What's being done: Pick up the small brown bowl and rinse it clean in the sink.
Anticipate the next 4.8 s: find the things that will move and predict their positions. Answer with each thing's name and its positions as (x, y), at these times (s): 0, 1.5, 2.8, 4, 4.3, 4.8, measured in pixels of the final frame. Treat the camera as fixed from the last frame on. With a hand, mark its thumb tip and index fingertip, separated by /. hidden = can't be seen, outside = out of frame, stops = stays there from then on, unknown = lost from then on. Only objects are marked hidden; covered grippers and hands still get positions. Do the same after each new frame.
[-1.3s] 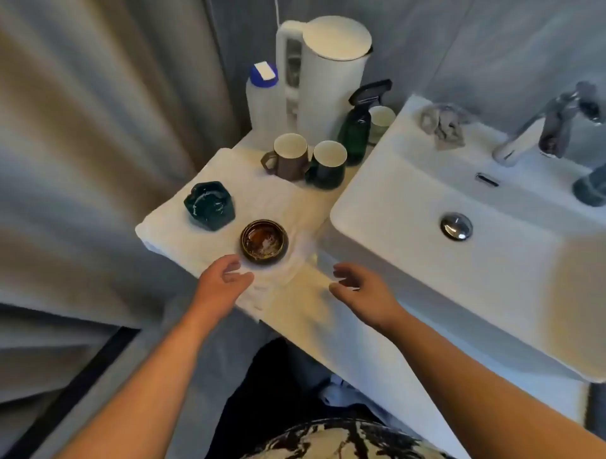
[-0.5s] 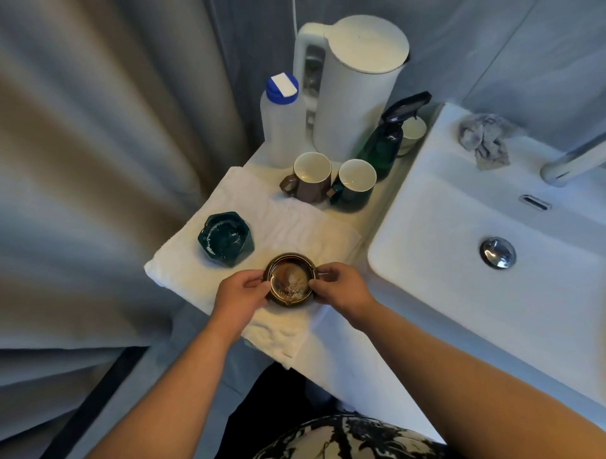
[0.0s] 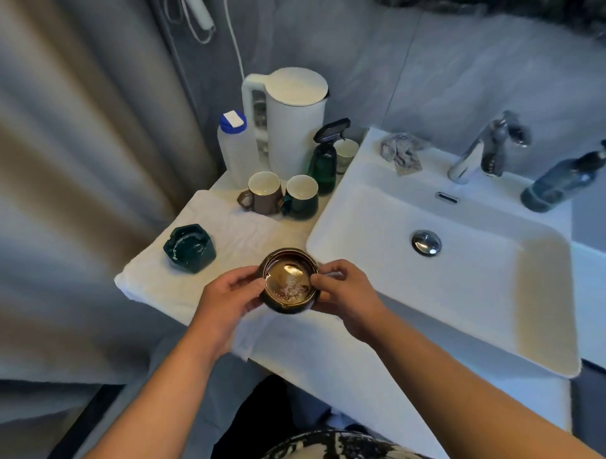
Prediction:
small brown ceramic bowl: (289, 281) (450, 216) (464, 199) (460, 206) (459, 203) (460, 209)
left hand: (262, 285)/(262, 271) (432, 210)/(438, 199) (447, 195)/(456, 185) (433, 205)/(447, 206) (440, 197)/(451, 192) (442, 203)/(454, 194)
right hand: (309, 281)/(317, 275) (504, 197)/(514, 189) (524, 133)/(529, 125) (488, 206)/(489, 190) (483, 216)/(477, 195) (495, 203)/(469, 213)

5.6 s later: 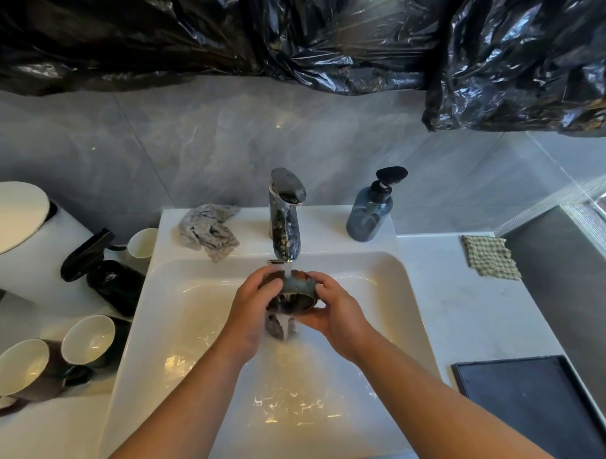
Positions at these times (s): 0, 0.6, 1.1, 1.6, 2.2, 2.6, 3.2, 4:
left hand: (281, 280)/(287, 269) (269, 264)/(282, 272) (257, 271)/(278, 270) (254, 267)/(273, 268) (264, 271)/(284, 268) (268, 275)/(285, 274) (257, 264)/(275, 263) (262, 278)/(278, 272)
right hand: (315, 289)/(299, 279) (310, 288)/(291, 275) (275, 273)/(292, 271) (310, 268)/(291, 280) (326, 269)/(307, 284) (317, 267)/(307, 286) (320, 266)/(297, 287) (310, 285)/(294, 289)

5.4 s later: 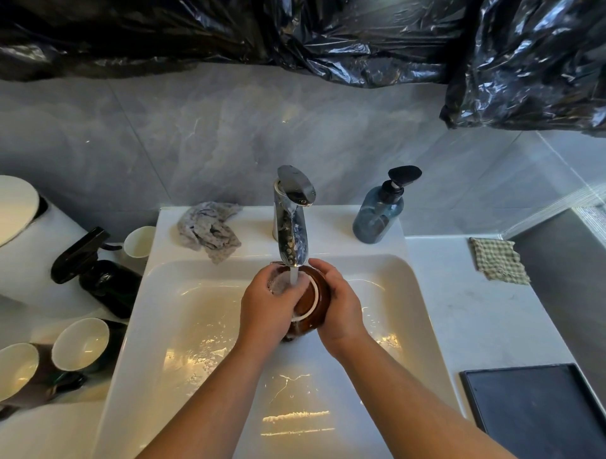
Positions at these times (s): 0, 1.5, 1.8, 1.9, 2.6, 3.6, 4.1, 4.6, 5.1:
left hand: (305, 274)/(293, 268) (268, 279)/(284, 270) (271, 276)/(287, 273) (282, 274)/(292, 280) (270, 270)/(280, 282) (261, 269)/(270, 284) (265, 271)/(277, 285) (279, 293)/(300, 286) (269, 292)/(284, 288)
right hand: (323, 276)/(307, 265) (325, 273)/(305, 275) (321, 270)/(304, 281) (321, 271)/(309, 283) (318, 271)/(305, 286) (317, 271)/(299, 283) (318, 272)/(298, 285) (332, 279)/(320, 264) (315, 271)/(306, 256)

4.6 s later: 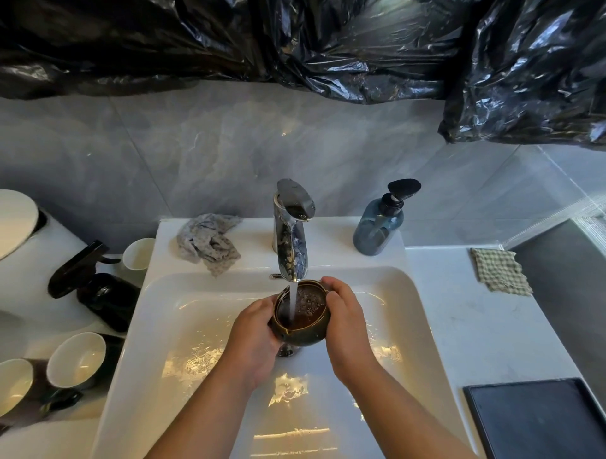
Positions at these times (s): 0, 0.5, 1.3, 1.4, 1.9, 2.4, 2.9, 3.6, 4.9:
small brown ceramic bowl: (301, 312) (293, 310) (294, 310) (291, 312) (288, 321) (284, 317) (296, 315) (296, 326) (290, 315)
left hand: (279, 306)/(300, 300) (268, 305)/(284, 301) (269, 295)/(273, 280) (267, 294)/(274, 282) (286, 312)/(298, 313) (273, 298)/(290, 308) (264, 294)/(279, 283) (301, 292)/(298, 296) (262, 311)/(281, 296)
right hand: (332, 293)/(319, 277) (315, 285)/(306, 269) (330, 293)/(297, 294) (320, 291)/(296, 291) (269, 319)/(277, 300) (300, 279)/(288, 289) (319, 293)/(292, 297) (281, 306)/(259, 309) (319, 295)/(300, 307)

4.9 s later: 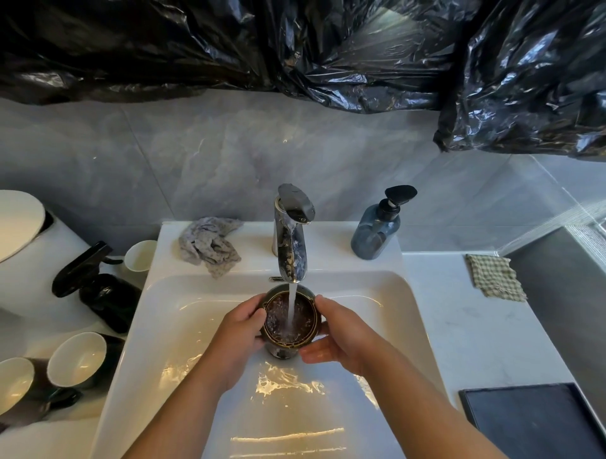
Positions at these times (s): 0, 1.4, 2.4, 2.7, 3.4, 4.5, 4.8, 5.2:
small brown ceramic bowl: (289, 317) (291, 328) (288, 314) (290, 311) (292, 312) (286, 326) (287, 334) (301, 346)
left hand: (262, 313)/(280, 298) (269, 322)/(283, 313) (263, 292)/(285, 301) (265, 288)/(288, 296) (267, 290)/(291, 299) (261, 302)/(285, 313) (260, 312)/(287, 322) (274, 336)/(286, 347)
right hand: (318, 297)/(298, 309) (308, 306)/(296, 317) (289, 200)/(283, 180) (288, 203)/(282, 190) (290, 203)/(286, 185) (331, 295)/(324, 299) (318, 314)/(301, 330) (329, 330)/(318, 341)

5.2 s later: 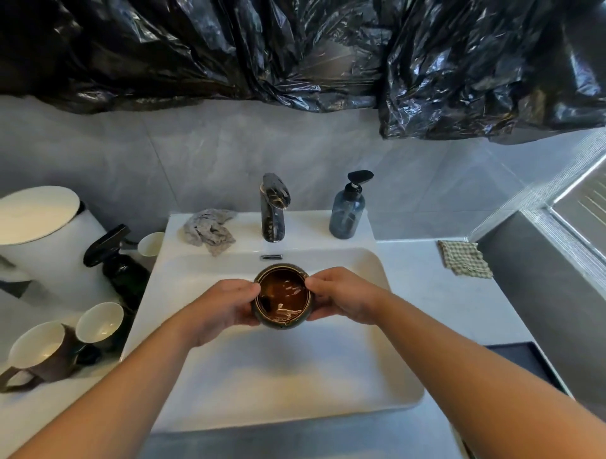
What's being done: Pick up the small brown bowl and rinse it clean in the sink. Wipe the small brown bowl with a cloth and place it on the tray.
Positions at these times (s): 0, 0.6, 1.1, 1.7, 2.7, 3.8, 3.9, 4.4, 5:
small brown ceramic bowl: (282, 296) (285, 272) (281, 247) (286, 230) (239, 241) (156, 277) (153, 274) (178, 284) (257, 347)
crumpled grey cloth: (209, 229) (209, 229) (209, 229) (209, 229) (209, 229) (195, 228) (190, 220) (198, 282) (270, 326)
left hand: (260, 288)/(270, 299) (257, 291)/(275, 265) (254, 272)/(267, 241) (245, 248)/(256, 223) (211, 263)/(224, 229) (130, 270)/(144, 271) (125, 268)/(141, 267) (164, 279)/(174, 283) (240, 310)/(254, 312)
right hand: (304, 282)/(297, 294) (315, 274)/(297, 254) (316, 258)/(294, 222) (328, 239)/(311, 215) (273, 243)/(254, 217) (204, 225)/(205, 229) (198, 205)/(201, 218) (215, 257)/(223, 272) (260, 291)/(255, 283)

